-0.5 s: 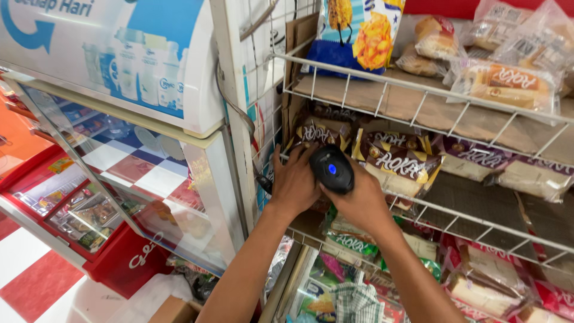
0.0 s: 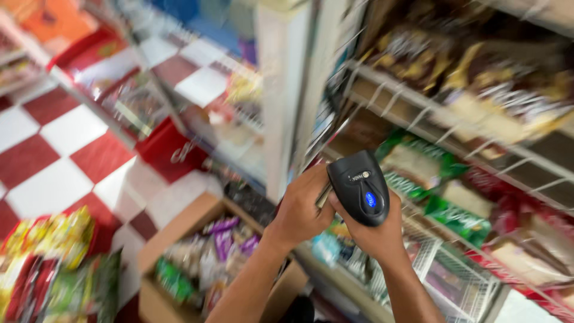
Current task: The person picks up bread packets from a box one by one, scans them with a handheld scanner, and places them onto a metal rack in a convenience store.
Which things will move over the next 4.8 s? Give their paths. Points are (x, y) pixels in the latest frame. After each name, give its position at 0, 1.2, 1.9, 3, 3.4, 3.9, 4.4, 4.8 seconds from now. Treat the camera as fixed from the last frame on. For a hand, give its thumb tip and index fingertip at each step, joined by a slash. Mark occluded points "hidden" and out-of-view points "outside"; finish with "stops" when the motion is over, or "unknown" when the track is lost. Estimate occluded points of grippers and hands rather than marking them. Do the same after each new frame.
black handheld barcode scanner: (359, 187) (262, 280) (257, 275) (243, 308) (248, 299) (263, 273) (264, 280) (255, 306)
clear-wrapped bread packet: hidden (245, 289) (221, 288) (196, 277) (195, 279) (208, 279) (214, 280) (209, 279)
left hand: (334, 194)/(340, 168) (245, 300)/(235, 284) (232, 307)/(213, 288) (218, 289)/(193, 274) (220, 293)/(191, 276) (223, 303)/(203, 270) (229, 310)/(214, 269) (219, 311)/(213, 268)
right hand: (333, 200)/(344, 184) (250, 287)/(251, 279) (241, 283)/(250, 274) outside/(229, 321) (230, 319)/(232, 309) (242, 289)/(250, 279) (246, 300)/(252, 286) (264, 320)/(263, 303)

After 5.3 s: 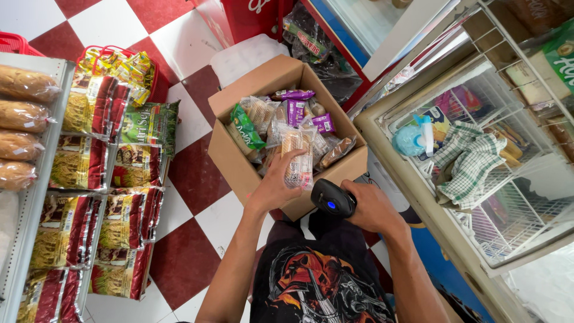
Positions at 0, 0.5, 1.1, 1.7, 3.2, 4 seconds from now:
black handheld barcode scanner: (333, 198) (333, 200) (332, 203) (348, 173) (338, 193) (347, 174)
clear-wrapped bread packet: (297, 157) (299, 160) (300, 162) (297, 164) (313, 180) (319, 193)
left hand: (300, 191)/(304, 151) (306, 178)/(303, 153) (305, 183)/(304, 157) (310, 177)/(284, 154) (311, 163)/(310, 162) (312, 166)/(313, 167)
right hand: (344, 210)/(344, 195) (344, 210)/(346, 196) (345, 213)/(344, 200) (324, 185)/(330, 181) (347, 208)/(349, 194) (325, 184)/(343, 172)

